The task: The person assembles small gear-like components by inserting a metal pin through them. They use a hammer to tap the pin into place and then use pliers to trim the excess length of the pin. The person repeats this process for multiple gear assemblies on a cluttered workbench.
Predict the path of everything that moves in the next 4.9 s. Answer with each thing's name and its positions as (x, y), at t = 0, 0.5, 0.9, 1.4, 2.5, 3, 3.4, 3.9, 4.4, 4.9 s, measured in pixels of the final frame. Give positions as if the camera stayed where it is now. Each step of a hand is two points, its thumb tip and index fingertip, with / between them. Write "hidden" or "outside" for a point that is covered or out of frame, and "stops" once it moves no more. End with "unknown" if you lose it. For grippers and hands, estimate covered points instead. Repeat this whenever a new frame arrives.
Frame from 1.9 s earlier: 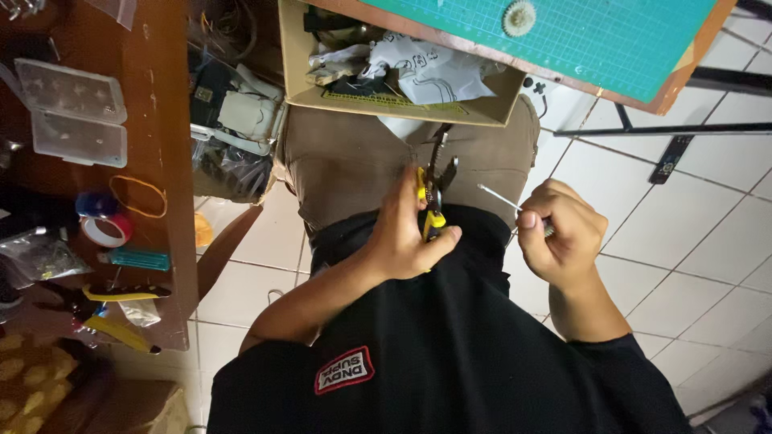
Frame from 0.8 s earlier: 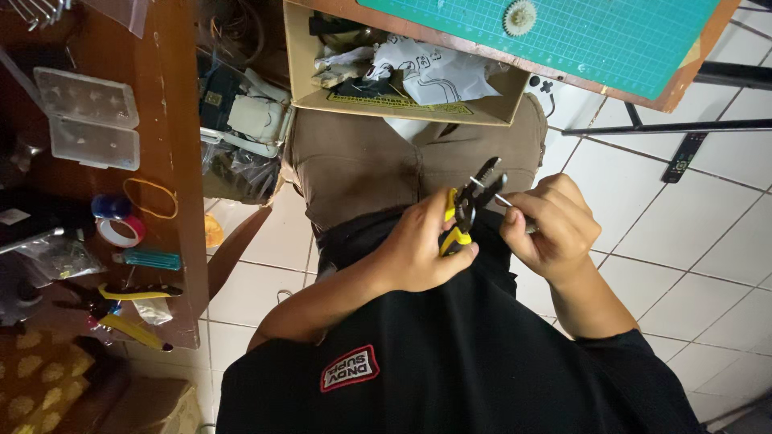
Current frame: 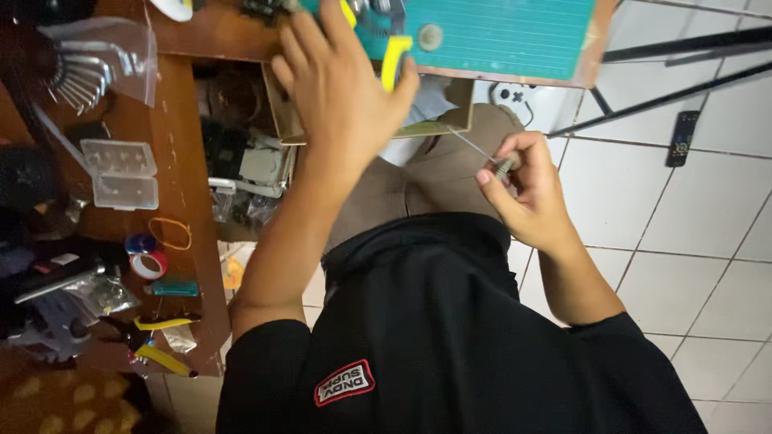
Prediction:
yellow-handled wire stripper pliers: (376, 24) outside outside outside stops
small grey gear on a metal pin: (505, 168) (521, 178) (515, 180) (541, 187) (585, 248) (562, 229) (524, 203) (517, 201) (511, 205) (507, 215)
small grey plastic gear: (429, 37) (429, 37) (429, 37) (457, 5) (554, 292) (535, 288) (480, 266) (456, 253) (456, 254) (464, 263)
left hand: (405, 57)/outside outside outside (454, 15)/outside (529, 261)/(532, 234) (513, 258)/(528, 238) (487, 250)/(476, 219) (463, 240)/(447, 208) (460, 239)/(446, 212) (464, 253)/(455, 216)
right hand: (481, 174)/(499, 154) (500, 193)/(522, 158) (499, 190)/(514, 161) (527, 194)/(538, 175) (548, 247)/(566, 226) (528, 218)/(539, 210) (529, 195)/(512, 179) (533, 200)/(505, 175) (504, 229)/(500, 174) (486, 230)/(500, 181)

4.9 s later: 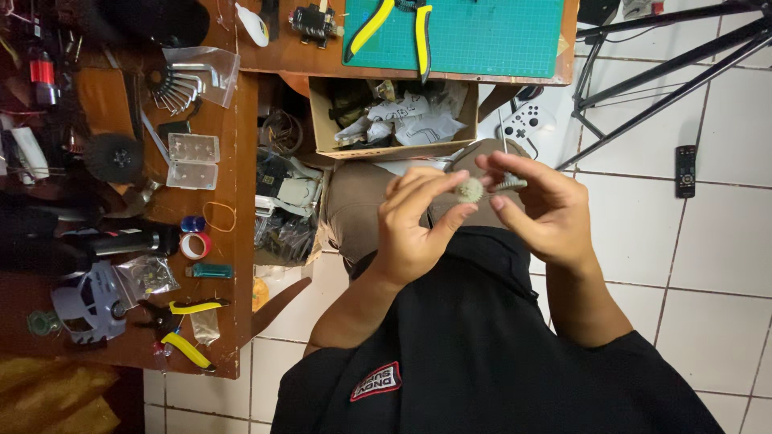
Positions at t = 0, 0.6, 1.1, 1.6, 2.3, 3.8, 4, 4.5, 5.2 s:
small grey gear on a metal pin: (509, 183) (504, 195) (500, 195) (501, 193) (500, 192) (498, 189) (497, 185) (536, 159) (561, 112)
small grey plastic gear: (469, 190) (465, 199) (462, 199) (463, 198) (466, 200) (469, 192) (469, 190) (449, 106) (472, 82)
left hand: (475, 209)/(462, 174) (455, 194)/(458, 208) (453, 198)/(457, 207) (447, 195)/(459, 212) (452, 195)/(460, 211) (461, 196)/(463, 190) (469, 201)/(467, 189) (445, 110)/(441, 116) (471, 54)/(453, 41)
right hand: (494, 200)/(497, 154) (481, 210)/(483, 180) (479, 210)/(478, 179) (480, 208)/(479, 181) (479, 205)/(476, 180) (478, 199)/(476, 171) (477, 195)/(475, 167) (527, 161)/(514, 164) (546, 117)/(541, 100)

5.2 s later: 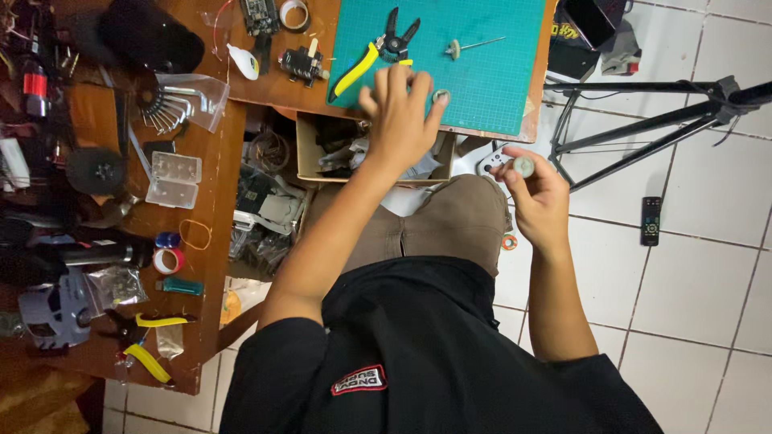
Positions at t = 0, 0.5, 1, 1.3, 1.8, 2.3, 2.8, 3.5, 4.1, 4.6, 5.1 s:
small grey gear on a metal pin: (522, 166) hidden hidden hidden hidden hidden hidden hidden hidden (399, 192) (492, 180)
claw hammer with wooden handle: (100, 223) (100, 223) (100, 223) (100, 223) (56, 298) (25, 302) (22, 305) outside outside (352, 298) (523, 150)
black and red RC car chassis: (33, 96) (33, 96) (33, 96) (33, 96) (33, 96) (100, 183) (92, 183) (100, 153) (50, 118) (67, 87) (67, 87)
left hand: (444, 106)/(429, 93) (288, 273)/(276, 275) (219, 329)/(210, 334) (182, 266)/(164, 251) (180, 248)/(170, 235) (195, 258)/(194, 244) (203, 261)/(193, 247) (198, 286)/(177, 284) (227, 350)/(195, 337) (292, 265)/(303, 239) (479, 181)/(477, 163)
right hand: (509, 169)/(506, 153) (512, 125)/(503, 129) unknown

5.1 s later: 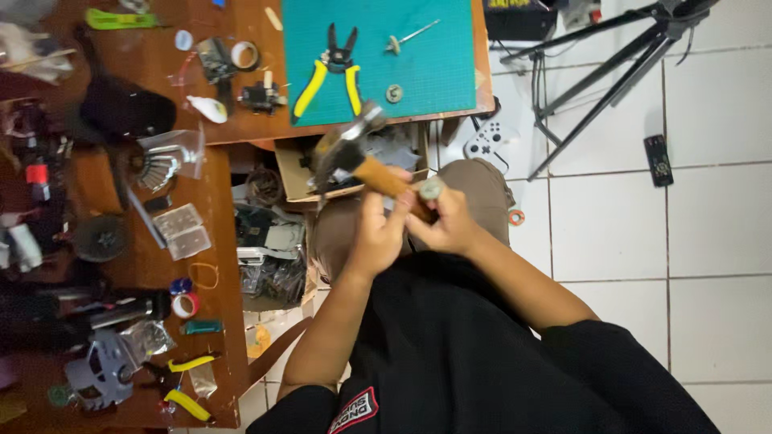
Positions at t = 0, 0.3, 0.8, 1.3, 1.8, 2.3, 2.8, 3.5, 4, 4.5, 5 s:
small grey gear on a metal pin: (429, 189) (465, 125) (457, 102) (457, 111) (457, 114) (457, 110) (459, 111) (458, 109) (455, 113) (453, 112) (443, 125)
claw hammer with wooden handle: (376, 175) (310, 151) (411, 100) (424, 105) (425, 106) (421, 108) (411, 101) (416, 103) (421, 100) (410, 102) (367, 130)
left hand: (407, 195)/(404, 178) (343, 162)/(345, 162) (404, 130)/(386, 133) (418, 137)/(392, 139) (420, 135)/(393, 136) (417, 139)/(393, 139) (406, 128)/(385, 134) (411, 134)/(388, 137) (415, 131)/(391, 133) (409, 132)/(387, 133) (395, 155)/(384, 133)
right hand: (407, 211)/(412, 189) (460, 133)/(442, 128) (458, 111)/(450, 111) (460, 118)/(454, 113) (459, 119)/(453, 115) (456, 116)/(455, 114) (458, 116)/(448, 116) (458, 117)/(448, 115) (455, 119)/(449, 114) (454, 118)/(446, 113) (448, 135)/(435, 148)

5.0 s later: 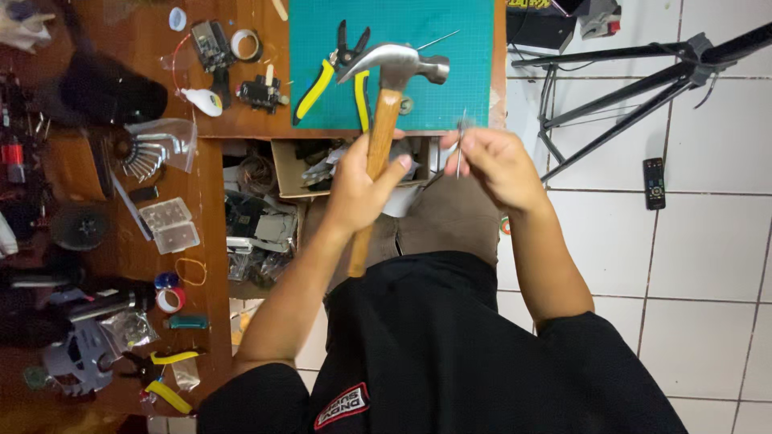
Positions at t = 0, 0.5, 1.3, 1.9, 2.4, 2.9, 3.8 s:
small grey gear on a metal pin: (463, 127) (404, 192) (382, 215) (388, 224) (393, 241) (397, 251) (404, 250)
claw hammer with wooden handle: (382, 133) (373, 205) (356, 221) (368, 230) (370, 248) (367, 254) (380, 254)
left hand: (410, 159)/(399, 133) (414, 253)/(384, 186) (396, 265)/(372, 211) (401, 270)/(378, 213) (402, 289)/(381, 229) (398, 275)/(387, 244) (406, 274)/(395, 241)
right hand: (467, 139)/(451, 151) (414, 198)/(404, 214) (391, 229)/(385, 225) (399, 263)/(388, 213) (406, 297)/(401, 228) (402, 281)/(404, 242) (412, 234)/(403, 224)

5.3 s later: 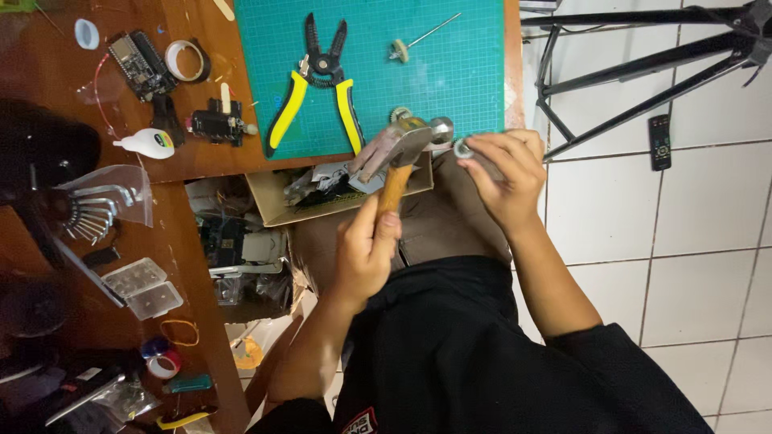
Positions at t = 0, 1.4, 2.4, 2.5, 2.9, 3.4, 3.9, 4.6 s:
small grey gear on a metal pin: (463, 148) (509, 145) (508, 135) (508, 134) hidden hidden hidden hidden
claw hammer with wooden handle: (393, 190) (452, 192) (484, 179) (490, 182) (488, 174) (495, 174) (490, 179) (494, 170)
left hand: (396, 210)/(399, 192) (442, 213)/(432, 182) (473, 201)/(468, 165) (477, 205)/(472, 166) (477, 200)/(471, 161) (481, 200)/(475, 158) (479, 200)/(472, 161) (486, 199)/(479, 160)
right hand: (457, 161)/(468, 142) (497, 151)/(513, 137) (505, 149)/(517, 132) stops

